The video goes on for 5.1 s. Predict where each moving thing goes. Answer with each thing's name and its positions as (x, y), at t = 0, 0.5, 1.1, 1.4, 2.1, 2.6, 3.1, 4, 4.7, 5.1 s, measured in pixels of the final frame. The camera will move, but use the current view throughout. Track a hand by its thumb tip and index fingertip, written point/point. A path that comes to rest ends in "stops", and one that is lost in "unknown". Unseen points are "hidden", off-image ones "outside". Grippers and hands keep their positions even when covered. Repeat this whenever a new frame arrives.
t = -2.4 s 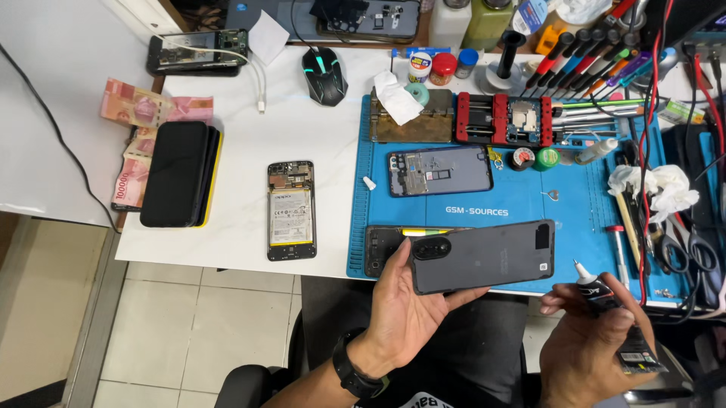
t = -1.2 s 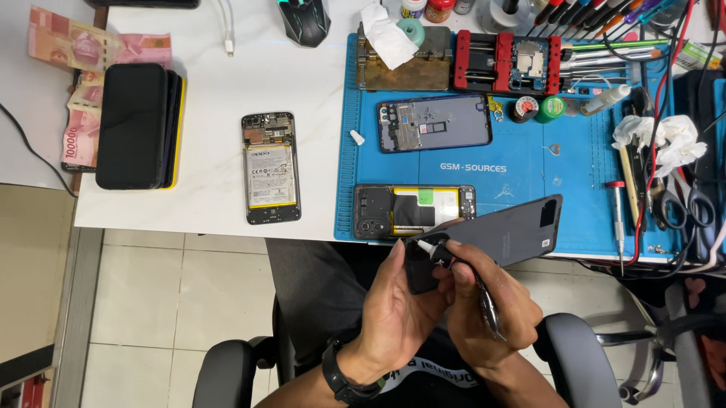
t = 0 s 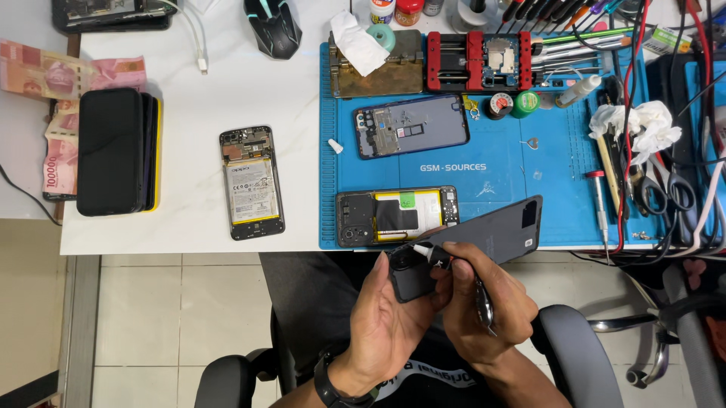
dark gray phone back cover: (470, 245) (470, 246) (476, 254) (478, 254) (479, 255) (480, 257) (478, 257) (470, 260) (465, 263) (461, 264)
black glue tube: (465, 279) (479, 276) (500, 275) (507, 274) (522, 269) (535, 267) (553, 263) (571, 254) (581, 249) (586, 245)
left hand: (381, 261)/(435, 261) (381, 262)/(440, 248) (390, 266)/(449, 244) (392, 267)/(445, 237) (394, 266)/(439, 231) (395, 267)/(437, 228) (393, 268)/(432, 230) (382, 273)/(425, 232) (374, 275)/(416, 234) (372, 278)/(417, 239)
right hand: (465, 270)/(456, 255) (479, 266)/(469, 251) (502, 262)/(486, 251) (509, 261)/(492, 250) (526, 255)/(508, 245) (539, 253)/(519, 241) (557, 247)/(539, 235) (581, 239)/(559, 229) (593, 235)/(568, 228) (600, 232)/(575, 223)

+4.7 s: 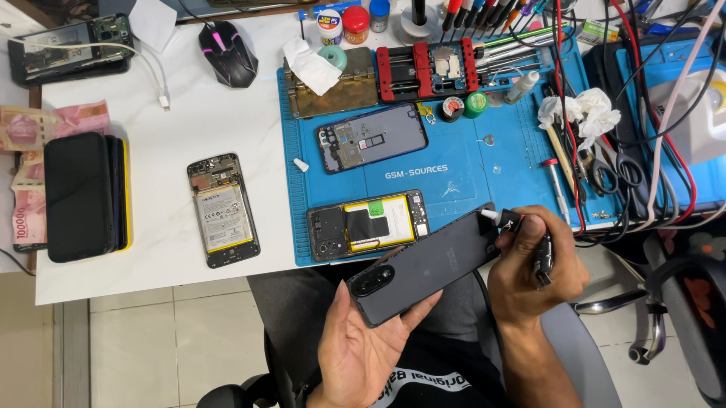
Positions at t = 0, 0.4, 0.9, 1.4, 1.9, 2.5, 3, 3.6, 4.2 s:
dark gray phone back cover: (425, 265) (423, 267) (408, 265) (415, 292) (404, 300) (403, 305) (404, 308) (409, 313) (409, 314)
black glue tube: (533, 238) (537, 233) (551, 230) (440, 242) (447, 305) (439, 301) (443, 303) (458, 295) (462, 292)
left hand: (340, 288)/(379, 243) (338, 291)/(379, 248) (322, 290)/(361, 247) (301, 275)/(389, 240) (356, 276)/(426, 240) (359, 292)/(424, 247) (359, 298)/(424, 248) (362, 306)/(428, 255) (363, 312)/(425, 260)
right hand: (540, 223)/(521, 219) (545, 220)/(526, 214) (558, 216)/(540, 205) (406, 237)/(377, 222) (441, 297)/(417, 272) (434, 283)/(414, 269) (438, 282)/(420, 270) (456, 275)/(436, 263) (461, 272)/(442, 260)

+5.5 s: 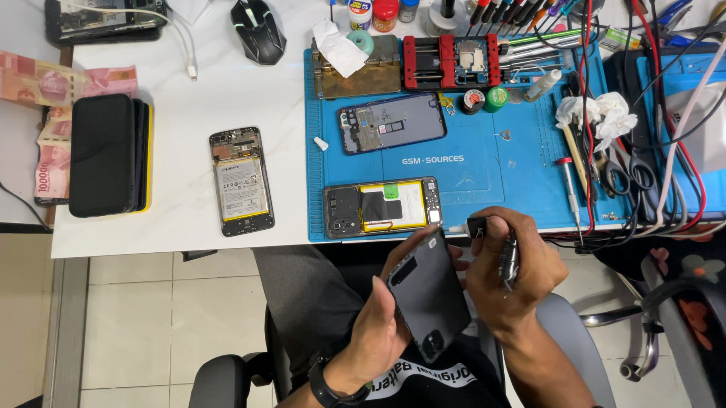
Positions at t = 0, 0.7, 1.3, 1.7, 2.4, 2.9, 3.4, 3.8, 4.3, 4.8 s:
dark gray phone back cover: (430, 295) (428, 254) (421, 245) (424, 245) (430, 246) (435, 249) (436, 254) (438, 258) (439, 261) (442, 264)
black glue tube: (504, 247) (511, 204) (424, 303) (413, 305) (424, 297) (428, 301) (443, 294) (454, 285) (469, 274) (482, 261)
left hand: (375, 287)/(434, 237) (290, 251)/(394, 213) (351, 229)/(426, 209) (363, 235)/(433, 217) (378, 243)/(438, 217) (379, 248)/(443, 223) (379, 253)/(445, 224) (384, 254)/(448, 223) (385, 259)/(451, 224) (390, 262)/(451, 228)
right hand: (500, 226)/(482, 223) (488, 192)/(471, 197) (412, 287)/(400, 275) (400, 284)/(394, 276) (415, 274)/(409, 270) (418, 275)/(412, 273) (433, 268)/(427, 265) (444, 260)/(443, 257) (463, 249)/(455, 246) (478, 237)/(470, 234)

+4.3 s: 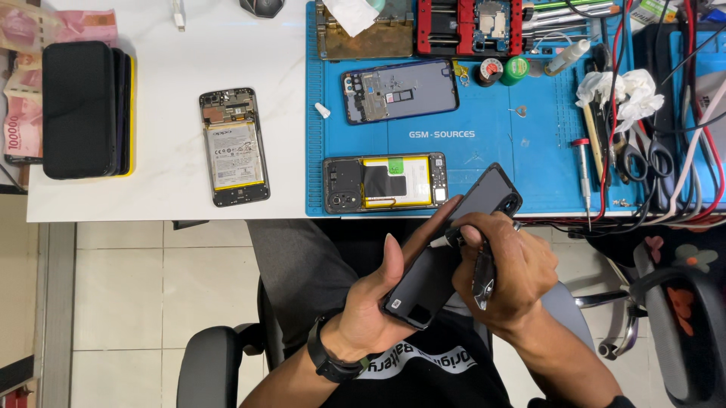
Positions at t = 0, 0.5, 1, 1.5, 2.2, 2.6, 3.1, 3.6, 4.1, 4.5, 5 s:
dark gray phone back cover: (449, 246) (452, 249) (452, 250) (451, 252) (457, 254) (458, 256) (432, 274) (436, 263) (437, 267) (437, 270) (443, 272)
black glue tube: (480, 261) (494, 248) (510, 233) (529, 216) (558, 193) (559, 191) (624, 237) (468, 237) (471, 242) (470, 246) (487, 232)
left hand: (392, 242)/(462, 207) (397, 246)/(462, 211) (396, 248)/(464, 214) (397, 254)/(464, 216) (400, 257)/(465, 219) (401, 261)/(464, 219) (380, 230)/(467, 220) (400, 250)/(436, 198) (403, 254)/(441, 200) (402, 262)/(439, 204) (406, 265)/(445, 203)
right hand: (476, 235)/(465, 230) (493, 222)/(483, 219) (512, 209)/(501, 207) (533, 190)/(520, 187) (563, 167)/(548, 170) (562, 166)/(549, 172) (617, 201)/(579, 198) (458, 208)/(447, 208) (462, 211)/(451, 209) (461, 215)/(449, 213) (480, 202)/(467, 206)

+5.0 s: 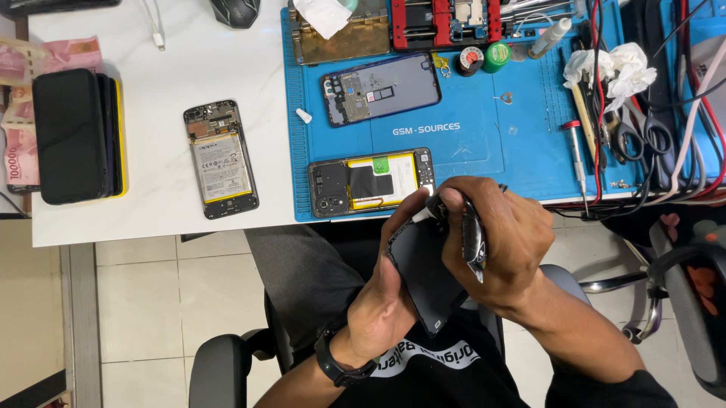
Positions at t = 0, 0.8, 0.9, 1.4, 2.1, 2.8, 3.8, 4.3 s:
dark gray phone back cover: (425, 272) (430, 269) (431, 269) (432, 270) (392, 230) (414, 155) stops
black glue tube: (467, 228) (492, 208) (495, 205) (506, 200) (555, 263) (556, 179) (479, 203) (473, 205)
small white glue cap: (304, 116) (304, 116) (304, 116) (304, 116) (304, 116) (304, 116) (368, 211) (367, 209)
left hand: (385, 267)/(426, 200) (388, 274)/(431, 203) (388, 273)/(431, 203) (390, 271)/(436, 205) (336, 187)/(398, 170) (395, 97)/(375, 88) (388, 226)/(368, 211) (376, 226)/(358, 212)
right hand: (457, 198)/(447, 202) (483, 182)/(470, 185) (487, 180)/(475, 185) (495, 177)/(486, 180) (523, 293)/(504, 290) (531, 181)/(519, 180) (431, 204)/(429, 177) (423, 204)/(422, 177)

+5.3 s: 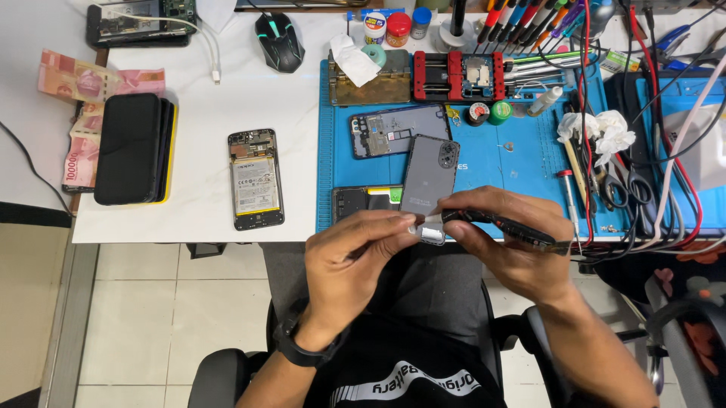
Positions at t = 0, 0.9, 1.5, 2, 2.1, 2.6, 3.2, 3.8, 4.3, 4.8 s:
dark gray phone back cover: (429, 187) (429, 187) (420, 152) (415, 128) (415, 129) (406, 169) (428, 281) (419, 302) (421, 208) (379, 217)
black glue tube: (501, 227) (580, 178) (552, 176) stops
small white glue cap: (412, 229) (531, 192) (570, 212) stops
left hand: (416, 245)/(411, 228) (443, 182)/(404, 138) (422, 155)/(416, 132) (415, 137)/(391, 112) (414, 137)/(391, 113) (407, 170)/(396, 131) (423, 276)/(430, 227) (419, 292)/(430, 262) (349, 183)/(278, 146) (388, 232)/(378, 226)
right hand: (450, 234)/(449, 211) (559, 191)/(556, 172) (535, 236)/(532, 223) (440, 254)/(436, 236) (421, 264)/(410, 253) (438, 285)/(431, 281) (505, 305)/(493, 295) (527, 209)/(530, 177) (459, 200)/(448, 180) (471, 307)/(487, 287)

